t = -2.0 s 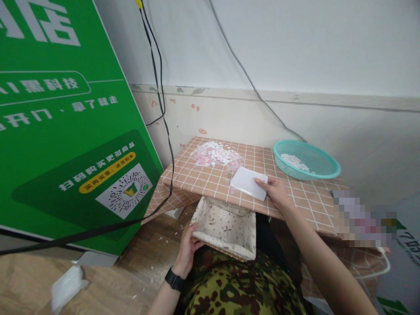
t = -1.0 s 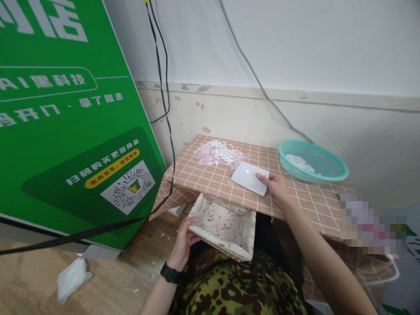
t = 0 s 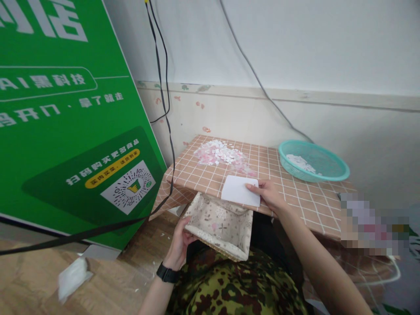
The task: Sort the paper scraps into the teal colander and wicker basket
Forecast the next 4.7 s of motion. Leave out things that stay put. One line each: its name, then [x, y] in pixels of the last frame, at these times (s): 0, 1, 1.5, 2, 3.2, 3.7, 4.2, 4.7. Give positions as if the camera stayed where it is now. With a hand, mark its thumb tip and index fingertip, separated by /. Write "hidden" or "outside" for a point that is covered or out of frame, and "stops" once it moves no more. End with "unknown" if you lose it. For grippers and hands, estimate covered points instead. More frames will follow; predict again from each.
white plastic scraper card: [240, 191] [247, 185] [272, 175] [257, 170] [254, 170] [259, 174] stops
cloth-lined wicker basket: [219, 226] [219, 225] [229, 227] stops
left hand: [189, 218]/[194, 218] [189, 218]/[194, 217] [200, 221]/[203, 221] stops
right hand: [249, 186]/[245, 186] [259, 184]/[255, 184] [281, 176]/[279, 178] [266, 172]/[263, 173] [263, 168]/[259, 169] [266, 170]/[264, 171] [269, 172]/[268, 173] [265, 174]/[263, 174]

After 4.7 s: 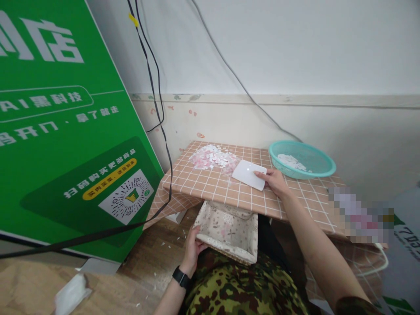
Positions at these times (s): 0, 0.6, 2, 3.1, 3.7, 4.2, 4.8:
white plastic scraper card: [249, 174] [244, 179] [235, 173] [258, 171] [251, 178] [251, 178] [242, 179]
cloth-lined wicker basket: [226, 231] [226, 230] [218, 227] [230, 233] stops
left hand: [198, 227]/[202, 225] [196, 226]/[201, 226] [189, 221]/[194, 221] [201, 229]/[205, 227] stops
right hand: [256, 174]/[255, 175] [252, 176]/[251, 180] [241, 170]/[243, 175] [265, 168]/[263, 170] [259, 175]/[257, 176] [259, 176]/[256, 177] [250, 177]/[248, 179]

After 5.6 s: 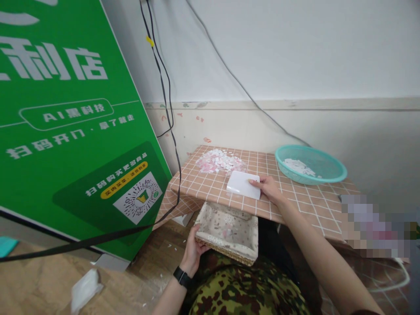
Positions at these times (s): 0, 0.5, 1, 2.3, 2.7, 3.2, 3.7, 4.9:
white plastic scraper card: [243, 185] [240, 194] [252, 178] [241, 184] [244, 184] [243, 185] [241, 187] [241, 189]
right hand: [251, 183]/[249, 185] [248, 193]/[242, 184] [258, 175]/[258, 169] [248, 184]/[246, 174] [249, 181]/[249, 174] [249, 182]/[247, 174] [247, 183]/[246, 175] [246, 186]/[245, 179]

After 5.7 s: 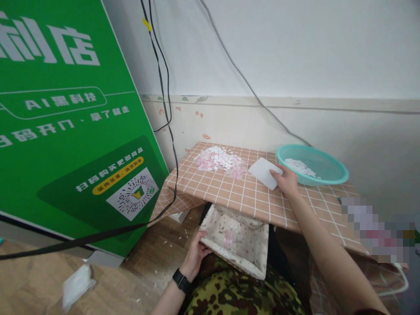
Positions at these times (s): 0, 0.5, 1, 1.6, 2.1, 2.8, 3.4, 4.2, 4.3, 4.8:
white plastic scraper card: [265, 172] [260, 177] [257, 183] [254, 186] [251, 188] [245, 181] [243, 184] [244, 177] [249, 173] [238, 171]
cloth-lined wicker basket: [235, 240] [235, 239] [235, 239] [233, 235] [230, 232] [219, 227] stops
left hand: [204, 232]/[208, 231] [205, 231]/[208, 229] [204, 231]/[208, 229] [203, 226]/[208, 227] [200, 223]/[204, 223] [191, 220]/[195, 219] stops
right hand: [272, 170]/[273, 165] [267, 174]/[268, 168] [265, 178]/[263, 172] [262, 182]/[260, 175] [260, 185]/[259, 177] [252, 176]/[252, 170] [250, 180]/[249, 174] [250, 176]/[251, 171] [253, 171]/[255, 168] [244, 169]/[243, 168]

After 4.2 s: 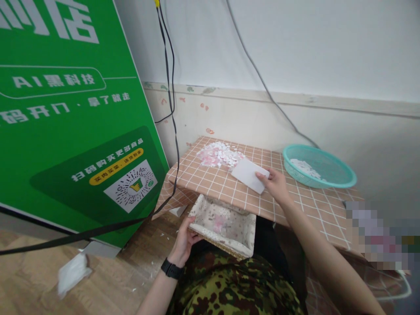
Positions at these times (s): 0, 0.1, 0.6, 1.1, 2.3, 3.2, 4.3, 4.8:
white plastic scraper card: [250, 175] [255, 172] [244, 169] [245, 166] [234, 163] [236, 170] [252, 171] [259, 181]
right hand: [258, 174]/[257, 170] [260, 170]/[262, 167] [251, 167]/[249, 166] [250, 166]/[249, 166] [239, 160]/[239, 159] [245, 170]/[243, 170] [261, 172]/[258, 171] [267, 184]/[265, 182]

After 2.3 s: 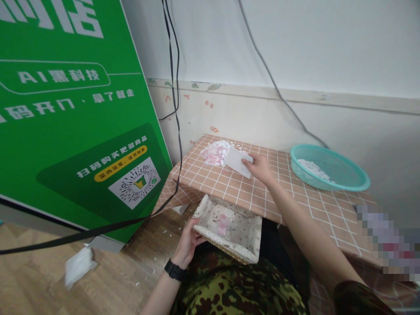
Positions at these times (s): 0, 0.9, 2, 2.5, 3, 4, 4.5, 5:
white plastic scraper card: [239, 162] [241, 170] [258, 171] [266, 182] [259, 178] [244, 199] [258, 179] [254, 188]
right hand: [245, 160]/[244, 158] [251, 170]/[249, 169] [267, 172]/[264, 171] [274, 185]/[271, 183] [268, 181]/[265, 181] [257, 200]/[250, 197] [267, 180]/[264, 179] [266, 187]/[262, 189]

